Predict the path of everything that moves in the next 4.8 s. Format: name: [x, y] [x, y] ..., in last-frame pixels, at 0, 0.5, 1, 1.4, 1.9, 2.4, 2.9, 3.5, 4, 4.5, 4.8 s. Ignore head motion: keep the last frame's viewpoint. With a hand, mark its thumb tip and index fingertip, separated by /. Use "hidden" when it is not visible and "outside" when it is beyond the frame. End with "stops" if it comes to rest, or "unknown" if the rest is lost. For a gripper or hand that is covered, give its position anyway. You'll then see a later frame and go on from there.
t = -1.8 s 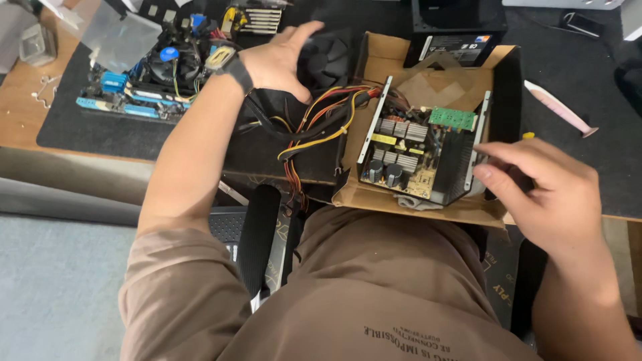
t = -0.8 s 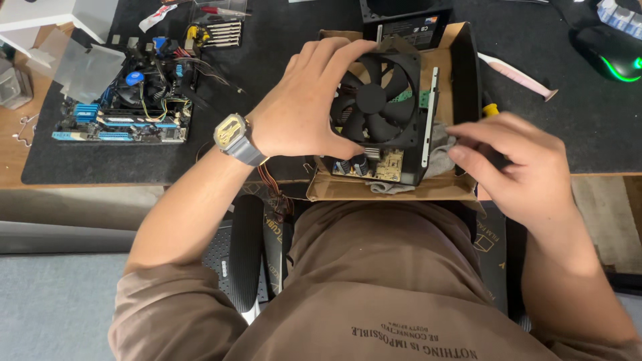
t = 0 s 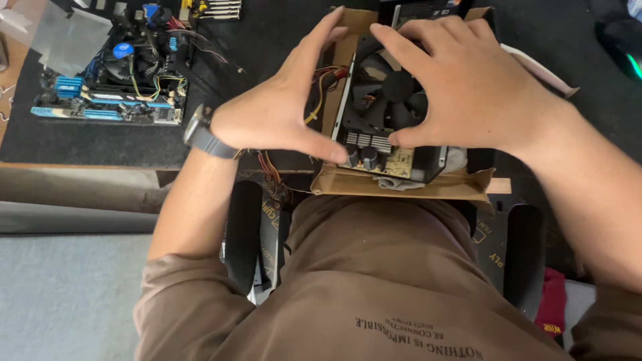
black cooling fan: [398, 86] [400, 72] [396, 55] [389, 58] [406, 85] [399, 100] [397, 99] [396, 98] [395, 96] [393, 97] [391, 100]
left hand: [348, 161]/[338, 19] [355, 175]/[344, 42] [320, 68]/[324, 16] [349, 83]/[341, 87] [310, 93]/[299, 67] [347, 138]/[336, 98] [366, 156]/[343, 101] [367, 157]/[344, 103] [361, 150]/[340, 101] [345, 145]/[323, 103] [317, 195]/[304, 178]
right hand: [396, 145]/[380, 33] [391, 132]/[373, 25] [416, 125]/[366, 3] [420, 126]/[397, 13] [403, 155]/[370, 26] [394, 167]/[360, 56] [391, 166]/[366, 50] [390, 161]/[368, 48] [388, 160]/[370, 44] [393, 153]/[385, 33] [492, 124]/[534, 16]

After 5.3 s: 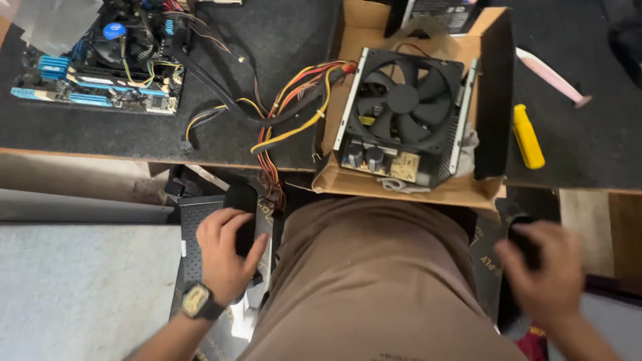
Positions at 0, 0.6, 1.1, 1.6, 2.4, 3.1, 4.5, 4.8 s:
left hand: [266, 240]/[251, 222] [242, 243]/[219, 232] [250, 246]/[230, 243] unknown
right hand: [504, 251]/[520, 233] [474, 265]/[493, 239] [492, 256]/[500, 235] [473, 267]/[495, 253] [493, 273]/[509, 260] [494, 272]/[517, 256] [504, 36]/[514, 10] [411, 158]/[411, 30]

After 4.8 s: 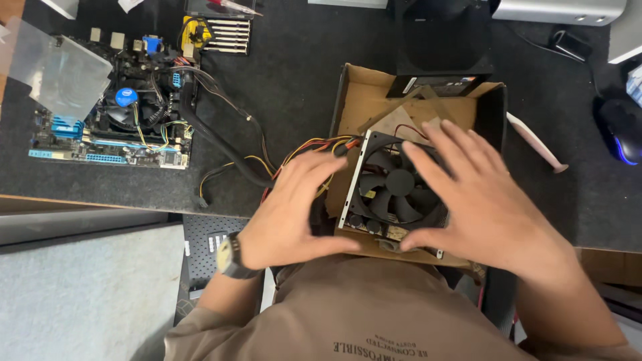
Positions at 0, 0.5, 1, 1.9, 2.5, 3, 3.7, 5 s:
black metal power supply cover: [441, 44] [441, 44] [441, 44] [441, 44] [441, 44] [441, 44] [441, 44] [439, 60]
left hand: [358, 256]/[344, 170] [368, 243]/[349, 161] [370, 238]/[349, 160] [373, 233]/[352, 164] [374, 240]/[354, 166] [377, 230]/[368, 178] [373, 222]/[372, 215] [371, 229]/[366, 206]
right hand: [404, 251]/[410, 146] [404, 237]/[395, 146] [401, 243]/[395, 155] [405, 248]/[411, 145] [483, 218]/[522, 160] [495, 219]/[498, 175] [498, 212]/[492, 177] [453, 78]/[457, 58]

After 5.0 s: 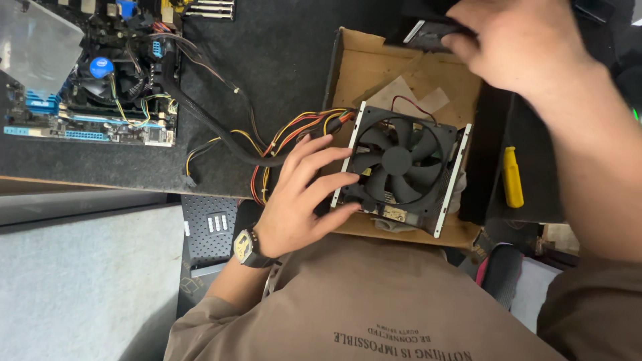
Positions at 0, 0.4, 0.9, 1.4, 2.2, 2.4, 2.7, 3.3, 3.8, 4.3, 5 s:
black metal power supply cover: [441, 22] [513, 92] [441, 145] [447, 133] [493, 146] [499, 150] [463, 160] [437, 166] [418, 167] [419, 175] [418, 166]
left hand: [362, 208]/[356, 183] [316, 204]/[308, 175] [321, 203]/[317, 175] [324, 209]/[321, 182] [336, 215]/[336, 198] [342, 211]/[343, 195] [345, 221]/[332, 187] [337, 221]/[325, 205] [322, 211]/[326, 202] [344, 267]/[334, 169] [376, 238]/[356, 148]
right hand: [456, 43]/[461, 20] [444, 203]/[479, 219] [412, 241]/[421, 239] [445, 200]/[447, 186] [489, 189]/[492, 162] [492, 195]/[500, 177] [437, 226]/[436, 223] [409, 230]/[419, 249] [388, 235]/[392, 236] [379, 248]/[385, 250] [392, 227]/[391, 227]

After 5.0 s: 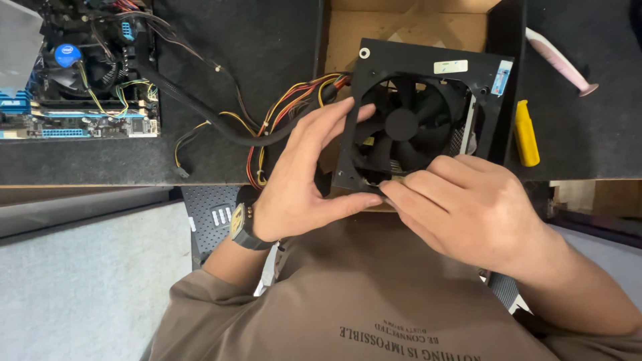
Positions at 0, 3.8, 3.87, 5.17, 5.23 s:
black metal power supply cover: [421, 122] [593, 121] [591, 114] [410, 81] [411, 81]
clear plastic insulating sheet with cutout: hidden [374, 3] [373, 3] [380, 21] [380, 21]
left hand: [382, 207]/[351, 109] outside outside [356, 190]/[344, 35] [354, 190]/[343, 38]
right hand: [399, 193]/[397, 194] [611, 214]/[610, 231] [570, 226]/[591, 221] [386, 164]/[385, 155] [389, 164]/[388, 155]

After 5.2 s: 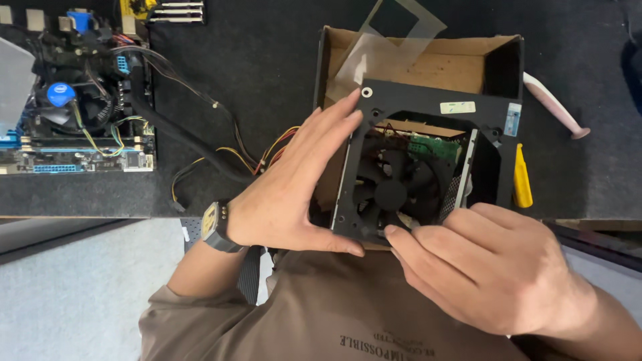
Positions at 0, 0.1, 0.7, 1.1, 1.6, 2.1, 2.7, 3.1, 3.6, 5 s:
black cooling fan: [391, 194] [391, 194] [391, 194] [391, 194] [391, 194] [391, 194] [391, 194] [391, 194] [395, 156] [414, 127]
power supply base with circuit board and cables: [403, 180] [403, 180] [403, 180] [403, 180] [403, 180] [403, 180] [403, 180] [403, 180] [407, 168] [421, 156]
black metal power supply cover: [425, 168] [426, 167] [432, 175] [421, 187] [416, 183] [402, 185] [396, 185] [409, 173] [409, 166] [428, 153]
left hand: [367, 262]/[361, 120] [365, 262]/[359, 119] [349, 250]/[337, 152] [358, 249]/[346, 162] [350, 261]/[344, 166] [349, 261]/[342, 168] [351, 256]/[339, 168] [355, 255]/[335, 159] [369, 226]/[348, 131] [389, 196]/[398, 172]
right hand: [401, 252]/[399, 241] [403, 251]/[401, 240] [413, 269]/[412, 247] [393, 264]/[399, 259] [386, 255]/[392, 256] [387, 252]/[385, 248] [381, 251]/[385, 236] [418, 254]/[488, 191] [453, 215]/[478, 172] [438, 211]/[501, 142]

